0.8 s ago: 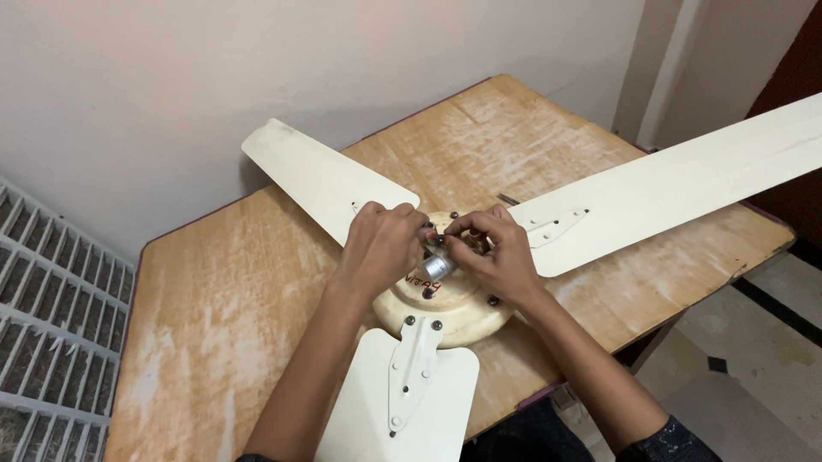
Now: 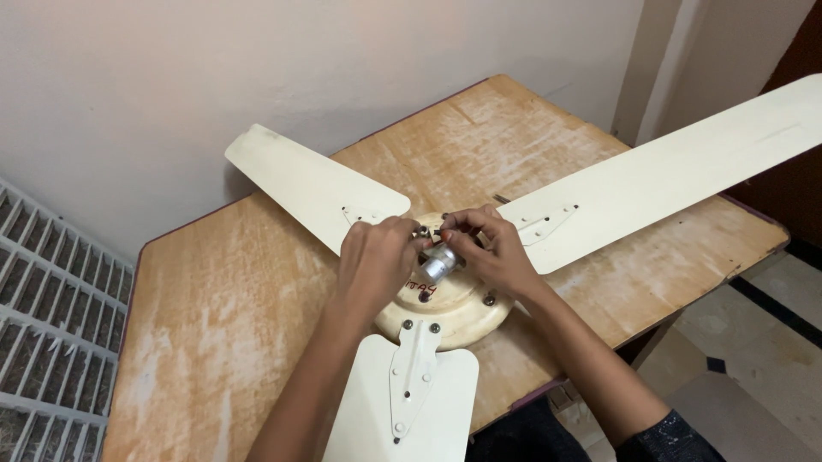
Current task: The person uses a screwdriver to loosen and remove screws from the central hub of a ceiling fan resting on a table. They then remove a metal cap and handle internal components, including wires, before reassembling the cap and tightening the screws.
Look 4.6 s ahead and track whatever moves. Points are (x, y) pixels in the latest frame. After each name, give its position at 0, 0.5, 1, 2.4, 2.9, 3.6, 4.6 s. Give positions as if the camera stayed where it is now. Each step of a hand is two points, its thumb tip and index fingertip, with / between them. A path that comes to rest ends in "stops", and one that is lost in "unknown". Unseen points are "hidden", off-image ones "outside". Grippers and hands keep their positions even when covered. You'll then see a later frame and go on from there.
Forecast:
left hand: (421, 239)/(415, 231) (429, 237)/(434, 228) (423, 238)/(430, 233) (437, 228)/(431, 232) (423, 241)/(444, 230) (441, 227)/(427, 235) (441, 243)/(436, 231)

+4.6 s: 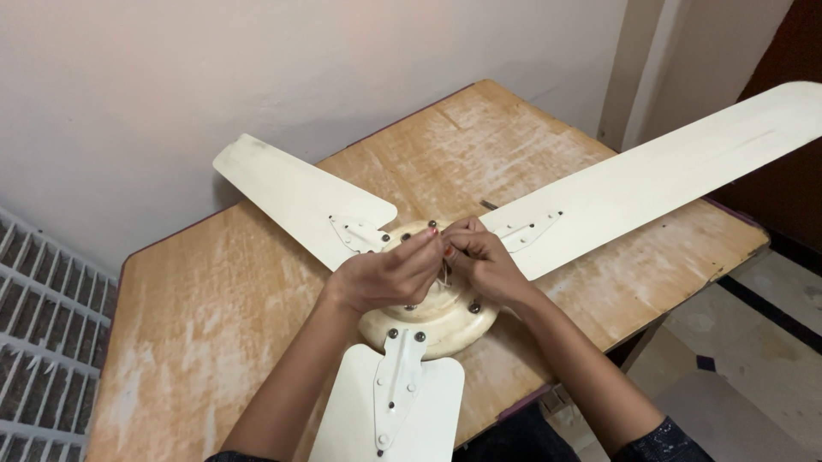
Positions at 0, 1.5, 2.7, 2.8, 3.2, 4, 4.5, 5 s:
left hand: (430, 256)/(424, 244) (414, 255)/(422, 244) (423, 248)/(424, 245) (426, 249)/(425, 246) (426, 256)/(438, 247) (424, 259)/(437, 248) (410, 260)/(419, 252) (407, 249)/(404, 228)

